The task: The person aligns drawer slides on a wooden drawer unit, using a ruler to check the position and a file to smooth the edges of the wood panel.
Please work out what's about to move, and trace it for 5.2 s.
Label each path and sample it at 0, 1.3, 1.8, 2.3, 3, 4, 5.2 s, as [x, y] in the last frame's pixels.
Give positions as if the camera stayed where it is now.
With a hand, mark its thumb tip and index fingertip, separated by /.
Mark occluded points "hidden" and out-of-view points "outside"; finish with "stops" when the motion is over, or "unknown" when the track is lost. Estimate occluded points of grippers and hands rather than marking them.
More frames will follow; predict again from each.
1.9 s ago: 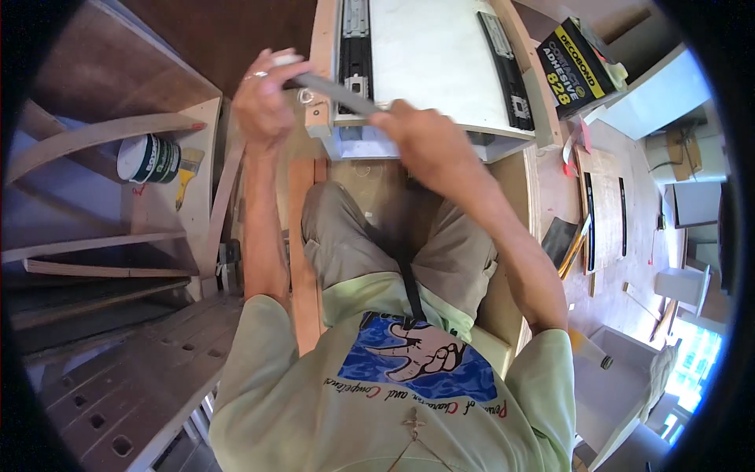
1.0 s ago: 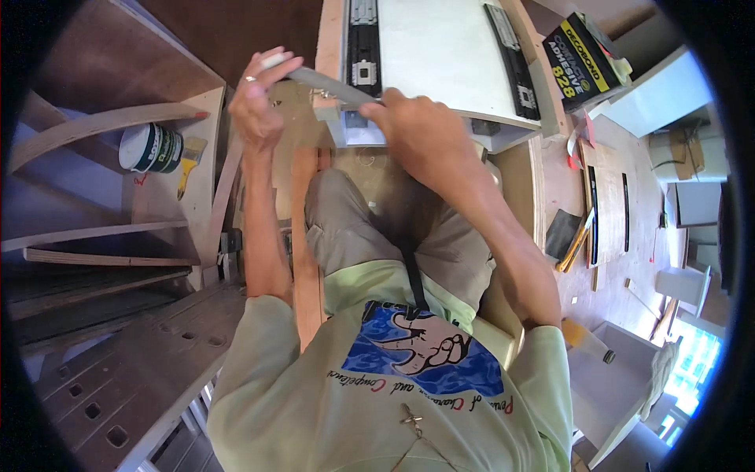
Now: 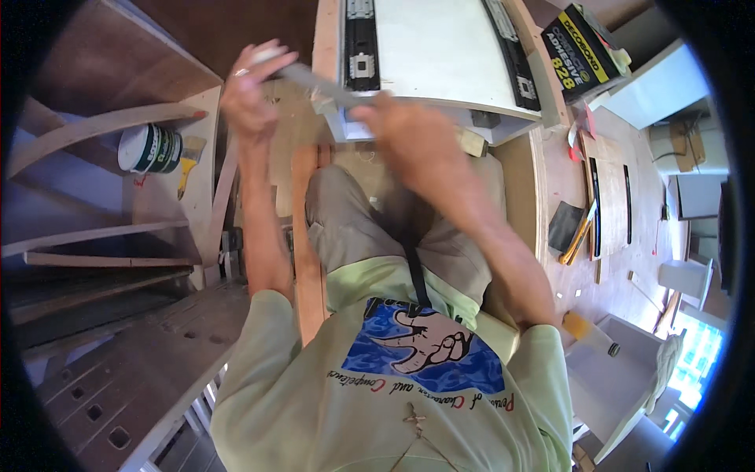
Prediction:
flat metal file with white handle: [340, 94] [368, 84] [346, 28] [343, 16] [329, 66] [434, 146] [604, 187]
left hand: [243, 81]/[283, 59] [310, 129]/[314, 106] [309, 136]/[313, 109] [310, 139]/[315, 112] [302, 137]/[313, 111] [316, 111]/[311, 74] [519, 104]/[525, 73]
right hand: [360, 119]/[378, 120] [395, 112]/[390, 82] [381, 43]/[360, 19] [382, 37]/[356, 15] [382, 84]/[353, 59] [448, 189]/[447, 150] [585, 199]/[591, 192]

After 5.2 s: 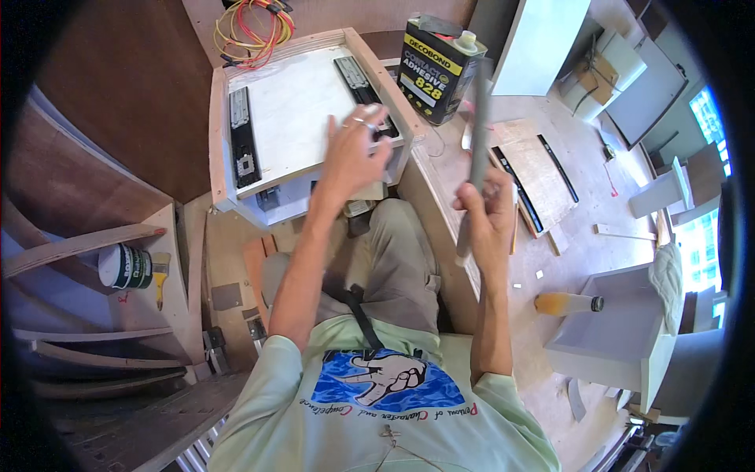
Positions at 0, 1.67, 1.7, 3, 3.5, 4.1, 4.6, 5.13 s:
flat metal file with white handle: [478, 165] [257, 113] [255, 115] [278, 139] [297, 111] [414, 109] [421, 146] [421, 151]
left hand: [380, 139]/[377, 110] [330, 143]/[319, 133] [329, 143]/[318, 133] [328, 150]/[319, 132] [326, 145]/[323, 129] [347, 68]/[344, 58] [364, 101]/[354, 117] [361, 100]/[357, 125]
right hand: [462, 187]/[468, 177] [300, 114]/[275, 100] [301, 115]/[276, 100] [326, 147]/[293, 135] [343, 118]/[331, 102] [432, 119]/[438, 130] [438, 162]/[442, 146] [437, 165]/[441, 148]

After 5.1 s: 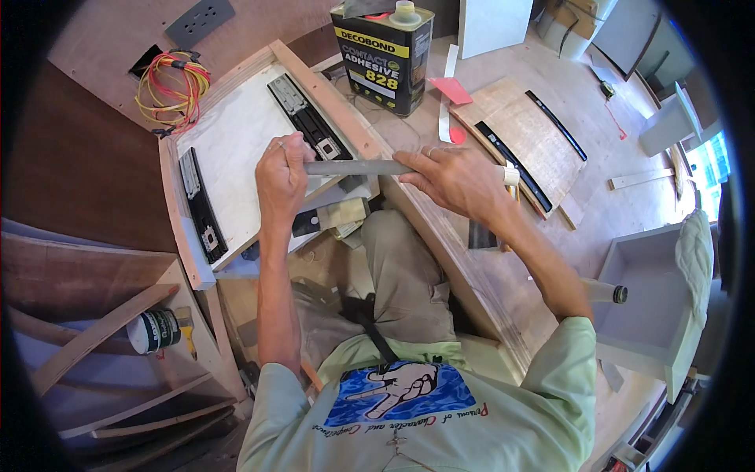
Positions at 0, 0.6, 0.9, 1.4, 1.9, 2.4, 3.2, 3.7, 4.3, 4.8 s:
flat metal file with white handle: [383, 168] [387, 164] [391, 152] [385, 160] [385, 159] [390, 159] [386, 159] [387, 146] [387, 153] [390, 136]
left hand: [297, 133]/[306, 157] [294, 127]/[306, 123] [303, 118]/[308, 110] [298, 128]/[300, 117] [299, 125]/[301, 114] [302, 128]/[299, 114] [302, 128]/[297, 109] [304, 125]/[299, 109] [305, 124]/[299, 108] [310, 113]/[307, 100]
right hand: [406, 180]/[406, 157] [409, 177]/[407, 154] [412, 165]/[408, 143] [410, 172]/[407, 150] [408, 168]/[408, 150] [410, 164]/[408, 143] [408, 162]/[406, 142] [409, 154]/[406, 135] [410, 159]/[408, 138] [415, 145]/[412, 127]

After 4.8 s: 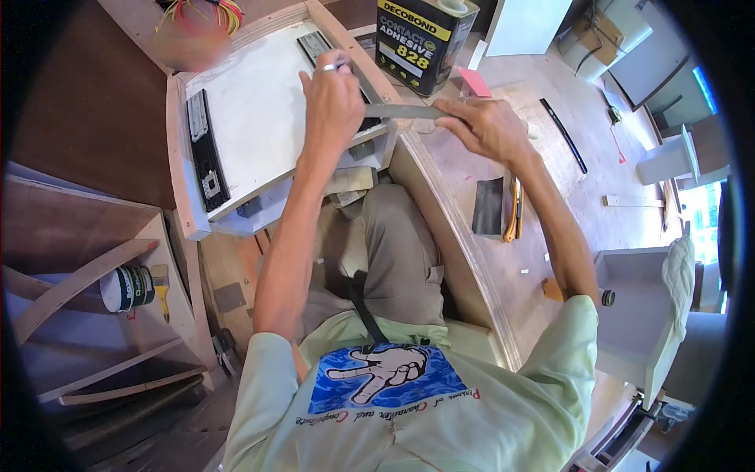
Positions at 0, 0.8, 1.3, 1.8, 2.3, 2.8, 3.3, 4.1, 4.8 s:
flat metal file with white handle: [421, 112] [418, 112] [415, 122] [424, 108] [414, 111] [418, 96] [403, 106] [407, 84] [425, 82]
left hand: [347, 74]/[345, 61] [335, 77]/[334, 64] [336, 83]/[333, 66] [348, 76]/[344, 62] [338, 73]/[335, 57] [342, 65]/[337, 51] [331, 67]/[321, 47] [337, 49]/[339, 48] [334, 51]/[335, 48]
right hand: [443, 126]/[441, 109] [435, 129]/[434, 112] [436, 128]/[436, 115] [445, 122]/[444, 108] [436, 118]/[437, 103] [435, 107]/[434, 93] [426, 112]/[426, 98] [423, 94]/[425, 84] [448, 97]/[449, 87]

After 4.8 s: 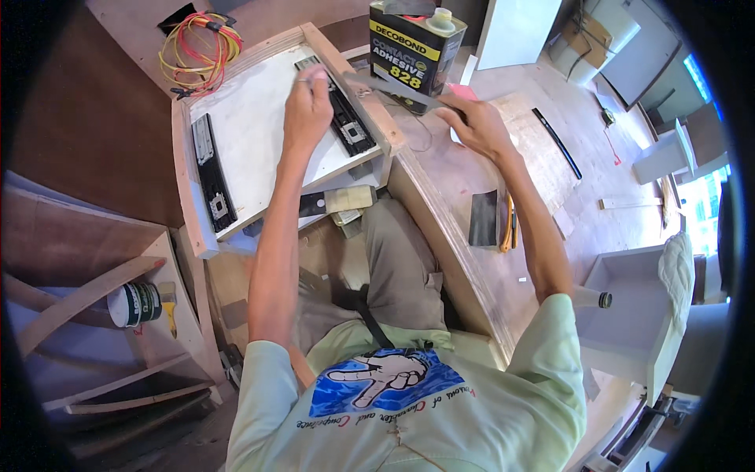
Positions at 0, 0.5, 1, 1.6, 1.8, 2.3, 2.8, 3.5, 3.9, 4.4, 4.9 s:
flat metal file with white handle: [415, 98] [444, 99] [421, 102] [397, 109] [395, 104] [446, 96] [384, 106] [374, 109] [374, 105] [387, 97] [381, 90]
left hand: [326, 74]/[328, 70] [348, 100]/[341, 87] [355, 102]/[345, 89] [361, 103]/[349, 89] [360, 98]/[349, 83] [381, 132]/[369, 109] [380, 137]/[362, 108] [384, 142]/[369, 115] stops
right hand: [437, 111]/[439, 101] [453, 119]/[452, 111] [423, 133]/[429, 121] [387, 145]/[410, 128] [385, 141]/[410, 123] [439, 122]/[446, 111] [406, 116]/[410, 111] [395, 109]/[404, 103] [398, 103]/[406, 98] [403, 97]/[411, 95] [400, 94]/[408, 92]

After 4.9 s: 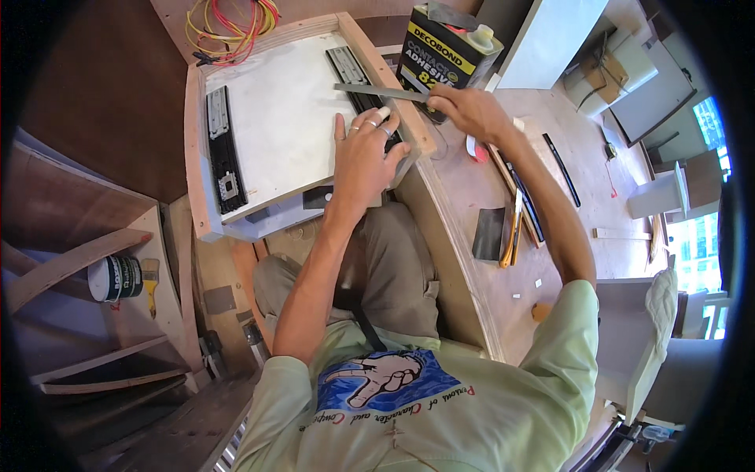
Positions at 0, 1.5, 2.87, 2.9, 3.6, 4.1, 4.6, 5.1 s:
flat metal file with white handle: [413, 96] [406, 109] [403, 108] [404, 95] [413, 94] [426, 92] [422, 99] [414, 106]

